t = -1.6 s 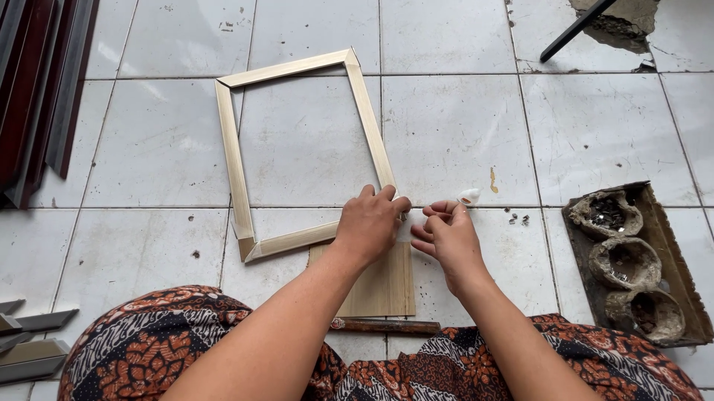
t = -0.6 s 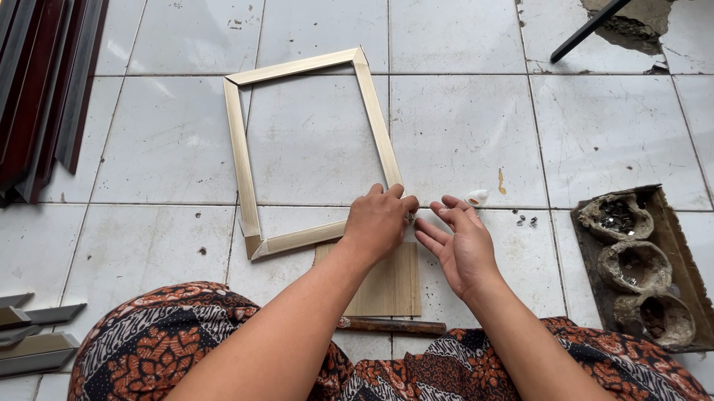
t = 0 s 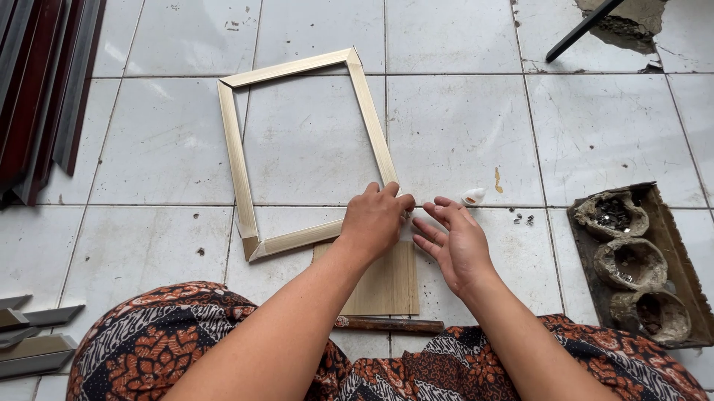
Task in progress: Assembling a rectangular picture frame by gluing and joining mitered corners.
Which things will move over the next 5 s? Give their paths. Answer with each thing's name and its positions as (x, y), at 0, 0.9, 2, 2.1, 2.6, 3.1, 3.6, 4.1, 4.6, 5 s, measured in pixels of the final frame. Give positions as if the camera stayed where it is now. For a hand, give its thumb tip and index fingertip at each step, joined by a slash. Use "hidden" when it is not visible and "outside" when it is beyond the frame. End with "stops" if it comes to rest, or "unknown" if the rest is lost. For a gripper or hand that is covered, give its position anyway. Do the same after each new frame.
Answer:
light gold rectangular picture frame: (311, 150) (312, 155) (348, 115) (351, 113) (373, 122) (312, 127) (284, 122) (293, 138) (331, 142) (330, 145)
left hand: (399, 213)/(406, 205) (365, 232)/(369, 192) (349, 197)/(314, 186) (345, 194)/(315, 176) (357, 201)/(376, 172) (391, 198)/(371, 173) (332, 196)/(330, 171) (327, 197)/(337, 186) (338, 221)/(349, 206) (378, 227)/(388, 210)

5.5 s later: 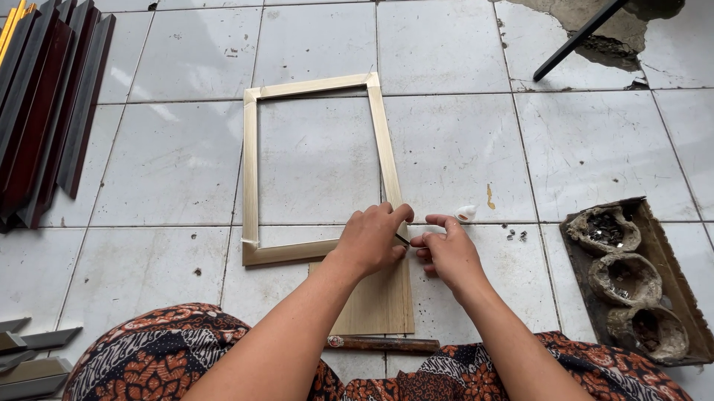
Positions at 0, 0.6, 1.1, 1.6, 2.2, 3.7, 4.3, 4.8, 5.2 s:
left hand: (399, 245)/(405, 216) (402, 244)/(410, 227) (402, 242)/(410, 232) (410, 242)/(409, 230) (390, 209)/(390, 213) (392, 241)/(389, 221) stops
right hand: (430, 236)/(430, 222) (433, 229)/(431, 215) (431, 227)/(428, 219) (443, 225)/(439, 214) (435, 225)/(429, 217) (425, 236)/(422, 220) (426, 236)/(424, 218) (424, 237)/(419, 221) (424, 239)/(415, 226)

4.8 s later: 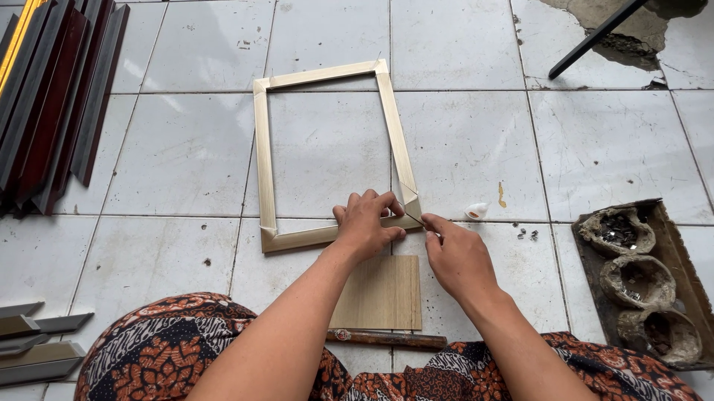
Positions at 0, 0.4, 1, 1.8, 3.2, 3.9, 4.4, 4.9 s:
small white glue bottle: (476, 211) (476, 211) (476, 211) (476, 211) (482, 210) (442, 239) (433, 242) (432, 241)
left hand: (402, 233)/(400, 216) (402, 232)/(400, 215) (400, 228)/(398, 217) (402, 223)/(409, 199) (407, 222)/(415, 213) stops
right hand: (435, 234)/(430, 217) (435, 236)/(425, 222) (430, 235)/(424, 219) (429, 237)/(429, 212) (475, 220)/(494, 198) (436, 253)/(448, 250) (429, 258)/(442, 257) (428, 256)/(441, 256)

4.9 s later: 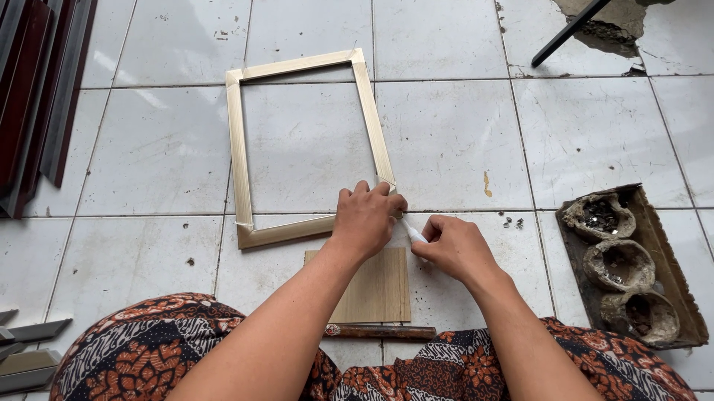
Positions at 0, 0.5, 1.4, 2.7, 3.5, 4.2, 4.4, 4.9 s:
small white glue bottle: (416, 234) (416, 233) (422, 237) (467, 202) stops
right hand: (413, 249)/(425, 249) (416, 251)/(426, 251) (422, 250)/(429, 250) (439, 236)/(452, 210) (430, 233)/(446, 205) (431, 226)/(438, 200) (432, 228)/(438, 204) (419, 216)/(425, 212)

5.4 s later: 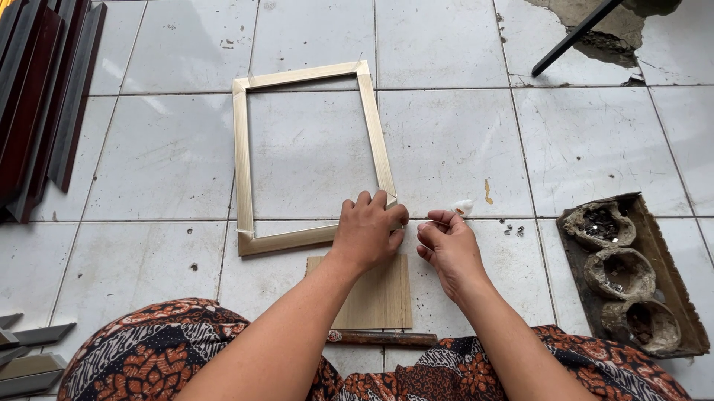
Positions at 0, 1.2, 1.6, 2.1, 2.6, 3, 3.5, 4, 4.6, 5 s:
light gold rectangular picture frame: (314, 157) (314, 152) (317, 163) (321, 197) (348, 210) (356, 189) (445, 89) (562, 132) (549, 140) (551, 156)
left hand: (399, 227)/(401, 217) (348, 223)/(351, 205) (349, 237)/(361, 216) (328, 264)/(352, 244) (340, 298)/(375, 274) (349, 256)/(329, 256) (359, 232)/(341, 197) (354, 226)/(342, 175) (374, 221)/(351, 185) (360, 218)/(340, 178)
right hand: (420, 227)/(430, 215) (418, 216)/(420, 227) (436, 218)/(422, 230) (462, 241)/(422, 255) (458, 251)/(433, 264) (443, 241)/(422, 250) (427, 246)/(424, 225) (399, 256)/(407, 243) (395, 257)/(403, 240) (399, 263)/(393, 236)

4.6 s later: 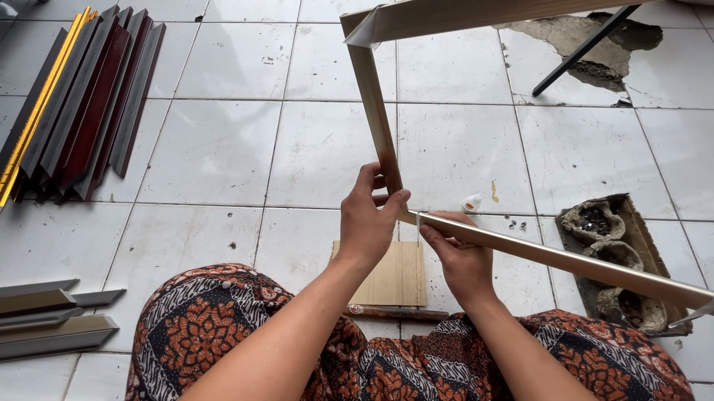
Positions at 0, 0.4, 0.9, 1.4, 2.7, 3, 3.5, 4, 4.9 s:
light gold rectangular picture frame: (541, 128) (543, 139) (549, 135) (538, 132) (551, 199) (548, 238) (530, 239) (526, 244) (531, 248)
small white glue bottle: (472, 203) (472, 203) (472, 203) (472, 203) (472, 203) (472, 203) (453, 210) (432, 227) (429, 225)
left hand: (406, 191)/(387, 165) (395, 189)/(378, 160) (395, 194)/(378, 161) (392, 184)/(375, 161) (382, 232)/(390, 195) (387, 238)/(404, 202) (391, 234)/(404, 202) (393, 236)/(409, 202) (395, 237)/(413, 204)
right hand: (419, 227)/(426, 214) (423, 230)/(418, 209) (420, 231)/(416, 209) (416, 233)/(412, 210) (466, 221)/(461, 194) (469, 219)/(487, 194) (444, 217)/(443, 212) (420, 237)/(423, 230) (415, 232)/(420, 230)

